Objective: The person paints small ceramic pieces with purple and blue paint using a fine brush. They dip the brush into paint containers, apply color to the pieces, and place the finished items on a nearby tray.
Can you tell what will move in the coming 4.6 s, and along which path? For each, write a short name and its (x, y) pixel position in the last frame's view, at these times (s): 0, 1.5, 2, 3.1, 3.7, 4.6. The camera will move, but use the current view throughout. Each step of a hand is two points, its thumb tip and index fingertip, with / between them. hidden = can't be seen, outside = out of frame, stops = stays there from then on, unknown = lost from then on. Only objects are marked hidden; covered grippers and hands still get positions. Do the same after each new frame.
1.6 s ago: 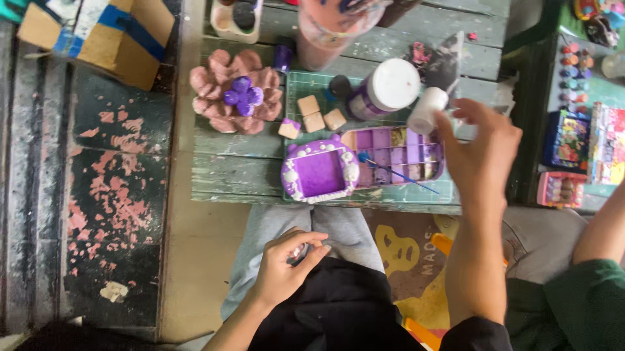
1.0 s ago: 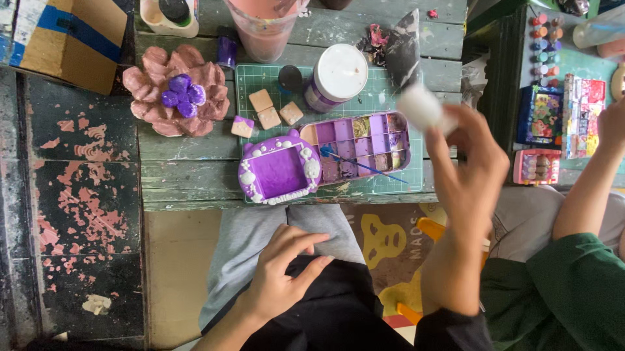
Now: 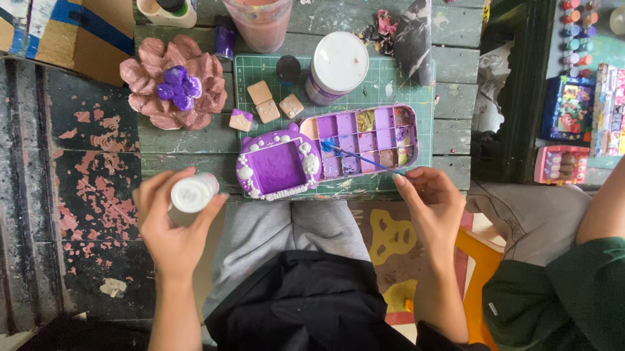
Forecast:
small white paint bottle: (194, 192) (194, 167) stops
thin blue paintbrush: (362, 159) (367, 200) (361, 197) (401, 231) outside outside
crumpled paint-stained white tissue: hidden (277, 250) (300, 244) (306, 249) (302, 240) (287, 236)
left hand: (224, 196)/(191, 173) (287, 259)/(274, 242) (300, 259)/(301, 233) (307, 262)/(309, 238) (305, 248)/(303, 236) (294, 244)/(287, 235)
right hand: (399, 177)/(409, 174) (377, 211)/(375, 205) (374, 209)/(373, 201) (428, 253)/(416, 241) outside outside

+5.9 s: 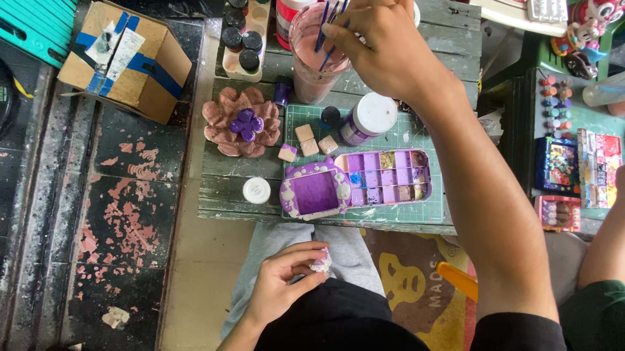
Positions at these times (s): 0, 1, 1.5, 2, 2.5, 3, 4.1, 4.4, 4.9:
thin blue paintbrush: (337, 41) (343, 30) (344, 33) (344, 35) (339, 29) (359, 30) (372, 101) (421, 211) (368, 245)
crumpled paint-stained white tissue: (320, 260) (319, 258) (318, 250) (313, 242) (312, 244) (310, 245) (311, 230) (318, 210) (332, 227)
left hand: (321, 276)/(324, 255) (318, 273)/(321, 259) (323, 261)/(326, 245) (325, 246)/(331, 226) (327, 233)/(331, 215) (317, 253)/(320, 237) (314, 246)/(310, 215) (319, 228)/(301, 179) (334, 245)/(312, 184)
right hand: (339, 32)/(338, 35) (341, 29)/(340, 32) (337, 26)/(339, 27) (335, 24)/(336, 31) (333, 16)/(332, 21) (360, 31)/(359, 43) (397, 127)/(392, 112) (412, 210)/(415, 198) (382, 254)/(381, 247)

